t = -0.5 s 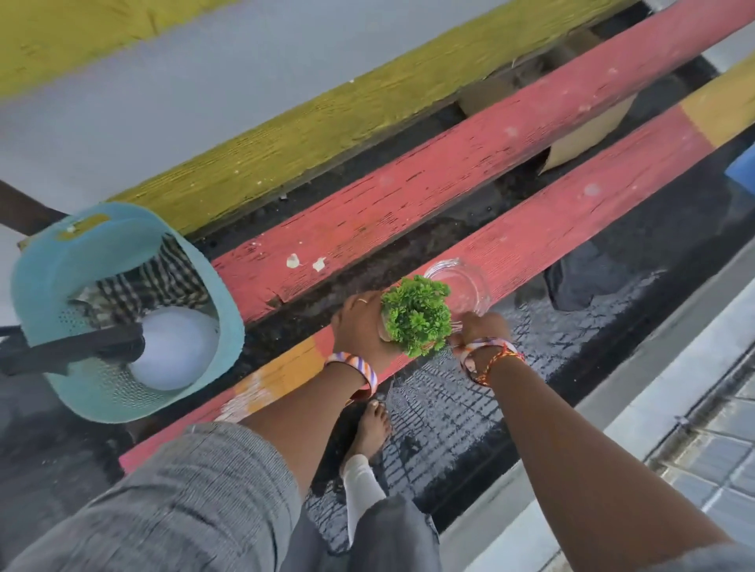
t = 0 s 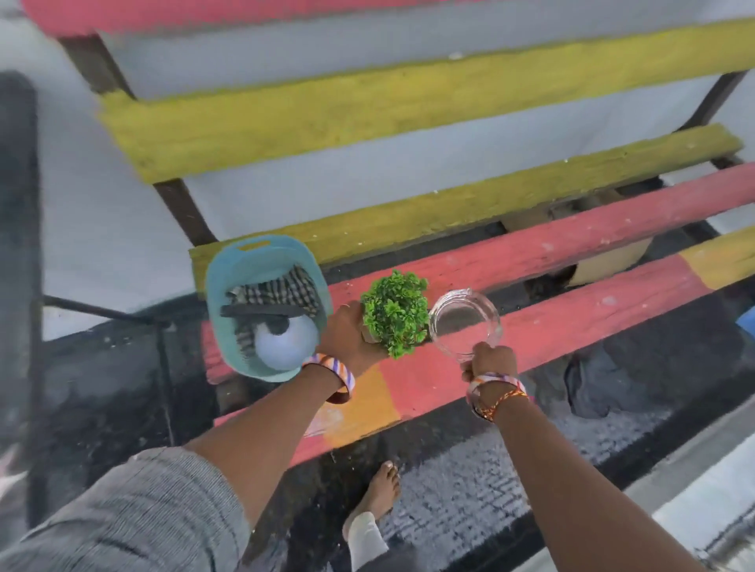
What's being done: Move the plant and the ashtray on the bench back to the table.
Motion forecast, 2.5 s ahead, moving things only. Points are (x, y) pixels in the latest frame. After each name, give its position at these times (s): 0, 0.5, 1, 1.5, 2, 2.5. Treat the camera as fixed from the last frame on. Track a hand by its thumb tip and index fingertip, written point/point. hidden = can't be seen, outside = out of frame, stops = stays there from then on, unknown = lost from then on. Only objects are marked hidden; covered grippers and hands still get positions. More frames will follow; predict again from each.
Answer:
small green potted plant: (394, 314) outside outside outside outside outside
clear glass ashtray: (464, 324) (149, 267) outside outside outside outside
left hand: (399, 342)/(373, 317) outside outside outside outside outside
right hand: (476, 349)/(467, 359) (178, 273)/(198, 222) outside outside outside outside

